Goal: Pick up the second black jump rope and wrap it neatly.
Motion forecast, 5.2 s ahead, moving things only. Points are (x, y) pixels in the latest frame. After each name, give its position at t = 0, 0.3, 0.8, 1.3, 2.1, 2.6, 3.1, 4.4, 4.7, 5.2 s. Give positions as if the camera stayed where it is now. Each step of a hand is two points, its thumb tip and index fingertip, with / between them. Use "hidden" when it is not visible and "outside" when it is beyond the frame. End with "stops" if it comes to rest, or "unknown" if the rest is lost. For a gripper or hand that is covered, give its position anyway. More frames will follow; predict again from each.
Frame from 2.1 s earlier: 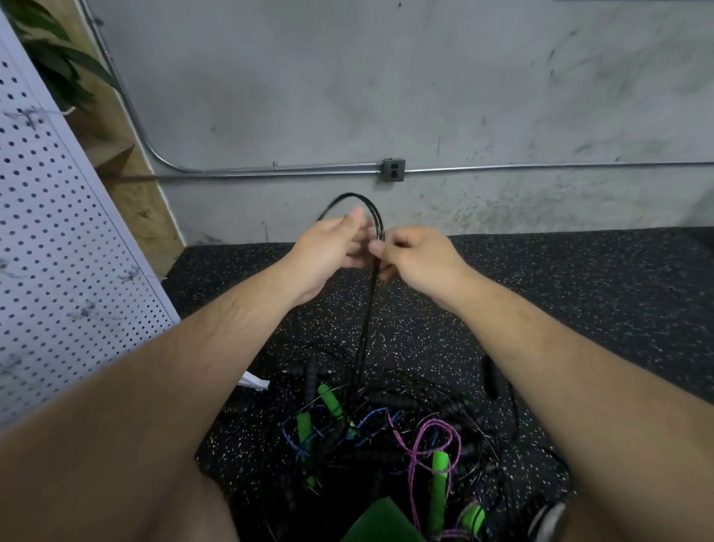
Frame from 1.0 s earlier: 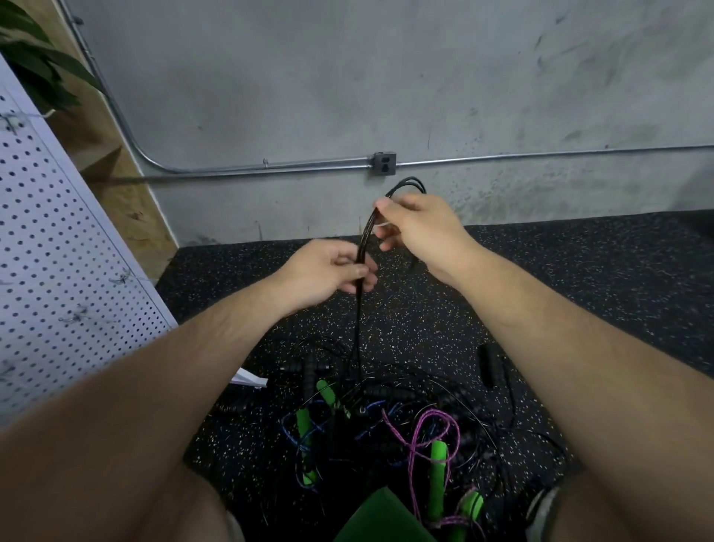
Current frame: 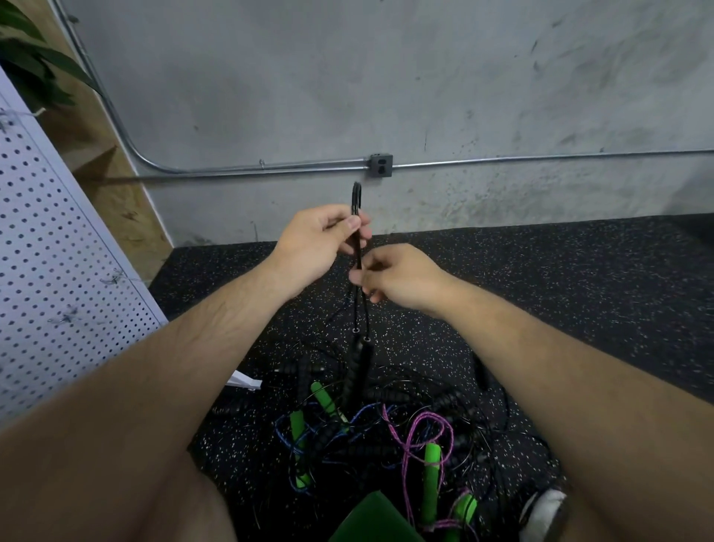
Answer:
black jump rope with foam handles: (359, 330) (370, 306) (379, 318) (359, 286) (355, 280) (364, 271) (363, 262) (330, 268) (346, 266) (339, 277)
left hand: (354, 219)/(370, 220) (367, 253)/(378, 246) (388, 272)/(391, 275) (360, 229)/(365, 235) (347, 299)/(357, 230) (351, 293)/(343, 256) (357, 286)/(375, 218) (310, 286)/(342, 236) (338, 299)/(352, 227) (335, 297)/(339, 250)
right hand: (352, 277)/(359, 281) (373, 221)/(372, 231) (386, 203)/(381, 215) (324, 314)/(385, 264) (374, 308)/(372, 258) (373, 293)/(382, 236) (365, 278)/(380, 235) (365, 253)/(377, 282) (370, 260)/(377, 266) (389, 243)/(383, 248)

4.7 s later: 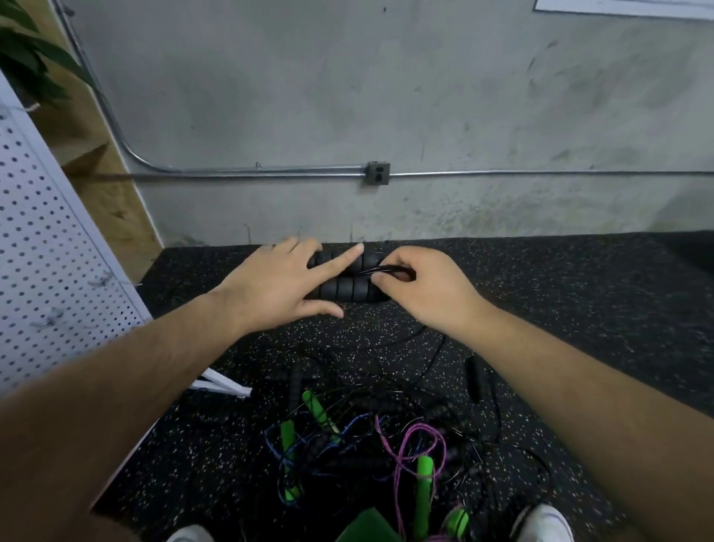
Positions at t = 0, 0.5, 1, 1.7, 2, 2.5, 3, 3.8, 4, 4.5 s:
black jump rope with foam handles: (349, 278) (341, 289) (364, 260) (333, 260) (362, 301) (390, 273) (343, 269) (397, 295) (367, 266) (352, 285)
left hand: (340, 311)/(356, 239) (337, 310)/(341, 260) (360, 286)/(349, 229) (332, 284)/(319, 235) (357, 320)/(359, 271) (384, 299)/(375, 235) (335, 293)/(329, 241) (379, 327)/(381, 258) (355, 295)/(350, 241) (345, 313)/(355, 257)
right hand: (374, 272)/(380, 279) (395, 257)/(388, 262) (372, 277)/(365, 290) (365, 312)/(375, 333) (393, 262)/(394, 257) (384, 294)/(381, 306) (377, 296)/(388, 310) (395, 299)/(395, 306) (365, 303)/(360, 327) (381, 296)/(391, 308)

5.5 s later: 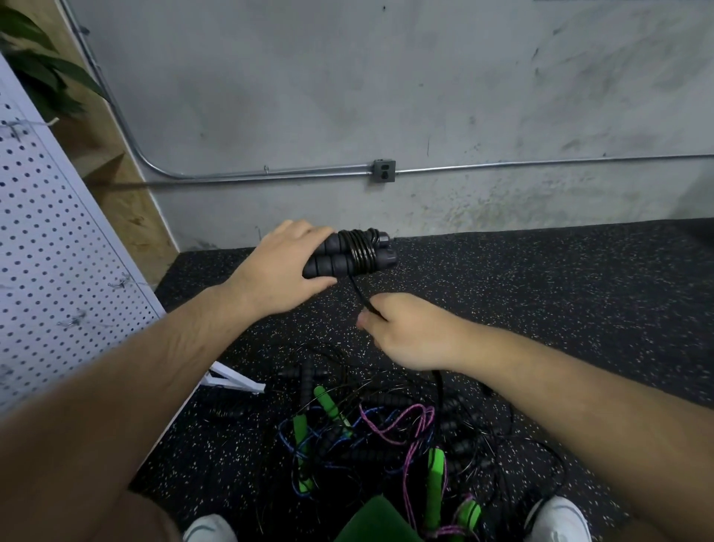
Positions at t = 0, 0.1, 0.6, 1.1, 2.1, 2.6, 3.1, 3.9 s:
black jump rope with foam handles: (350, 253) (346, 259) (401, 318) (376, 257) (409, 288) (349, 261) (393, 321) (315, 208)
left hand: (335, 281)/(334, 233) (330, 284)/(332, 238) (380, 339)/(390, 289) (355, 287)/(355, 236) (371, 326)/(374, 247) (322, 286)/(327, 238) (349, 334)/(372, 291) (312, 220)/(296, 181)
right hand: (355, 314)/(370, 337) (354, 312)/(376, 335) (400, 252)/(403, 255) (362, 300)/(363, 330) (398, 258)/(401, 273) (331, 323)/(353, 349) (378, 247)/(368, 252) (316, 287)/(314, 239)

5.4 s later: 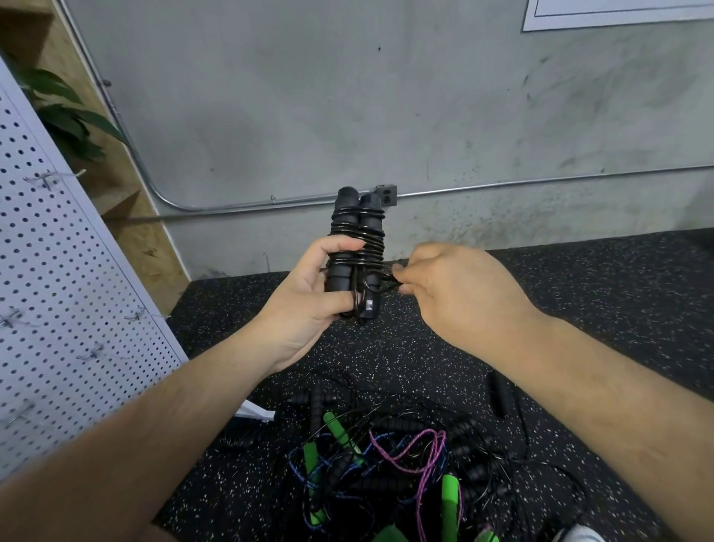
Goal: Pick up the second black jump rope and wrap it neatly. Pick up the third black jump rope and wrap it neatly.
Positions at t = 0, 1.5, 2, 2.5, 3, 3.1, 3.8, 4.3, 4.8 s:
black jump rope with foam handles: (357, 253) (361, 279) (395, 325) (404, 328) (341, 294) (327, 298) (240, 394) (219, 471) (217, 483)
left hand: (366, 307)/(364, 249) (353, 320)/(374, 253) (356, 306)/(365, 288) (360, 306)/(373, 290) (296, 272)/(304, 261) (286, 272)/(281, 254) (221, 413)/(232, 378) (212, 473)/(212, 450) (278, 462)/(277, 441)
right hand: (406, 278)/(392, 280) (367, 290)/(360, 273) (376, 280)/(382, 288) (399, 254)/(401, 268) (344, 322)/(335, 268) (333, 322)/(323, 270) (246, 412)/(249, 376) (217, 477)/(214, 457) (281, 455)/(280, 448)

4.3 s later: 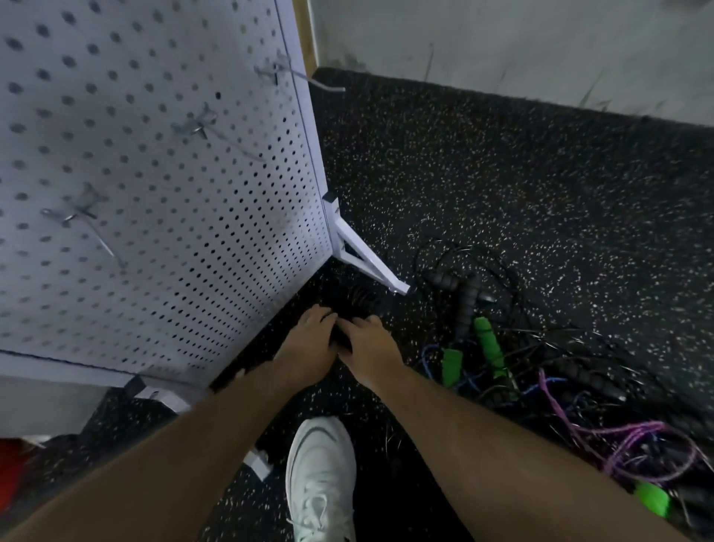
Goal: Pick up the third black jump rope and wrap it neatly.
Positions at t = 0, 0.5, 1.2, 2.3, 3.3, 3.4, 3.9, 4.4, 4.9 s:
black jump rope with foam handles: (338, 334) (338, 349) stops
left hand: (333, 338)/(334, 309) (425, 372)/(420, 337) (502, 420)/(504, 418) unknown
right hand: (339, 345)/(336, 318) (428, 362)/(422, 347) (556, 462)/(553, 423) unknown

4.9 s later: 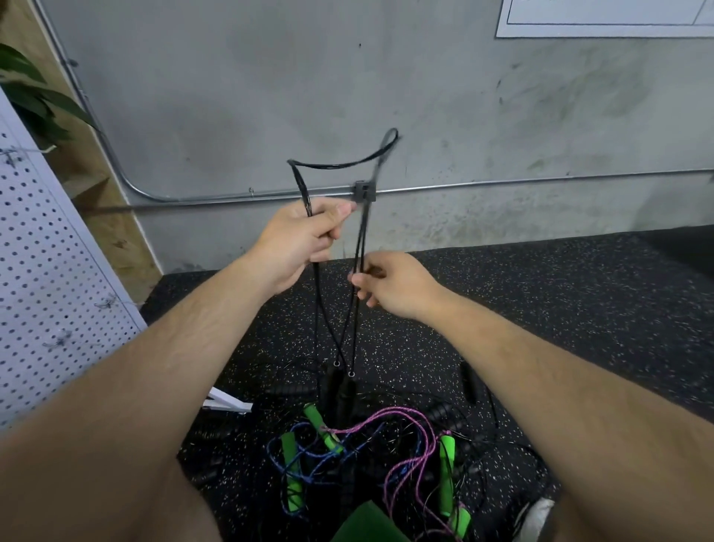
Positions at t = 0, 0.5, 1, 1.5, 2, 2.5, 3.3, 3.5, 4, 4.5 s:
black jump rope with foam handles: (346, 291) (357, 305) (351, 329) (360, 323) (362, 315) (359, 299) (354, 279) (354, 270) (348, 265) (320, 245)
left hand: (347, 215)/(354, 217) (364, 265)/(368, 273) (362, 236)/(365, 243) (357, 256)/(358, 257) (373, 269)/(377, 275) (358, 244)/(362, 251) (346, 293)/(357, 242) (344, 284)/(342, 246) (346, 284)/(346, 233) (315, 266)/(330, 227)
right hand: (356, 271)/(359, 279) (356, 206)/(356, 214) (350, 276)/(356, 281) (369, 251)/(374, 268) (366, 250)/(372, 258) (324, 314)/(374, 266) (355, 297)/(365, 252) (358, 294)/(370, 250) (354, 282)/(360, 237) (303, 290)/(329, 257)

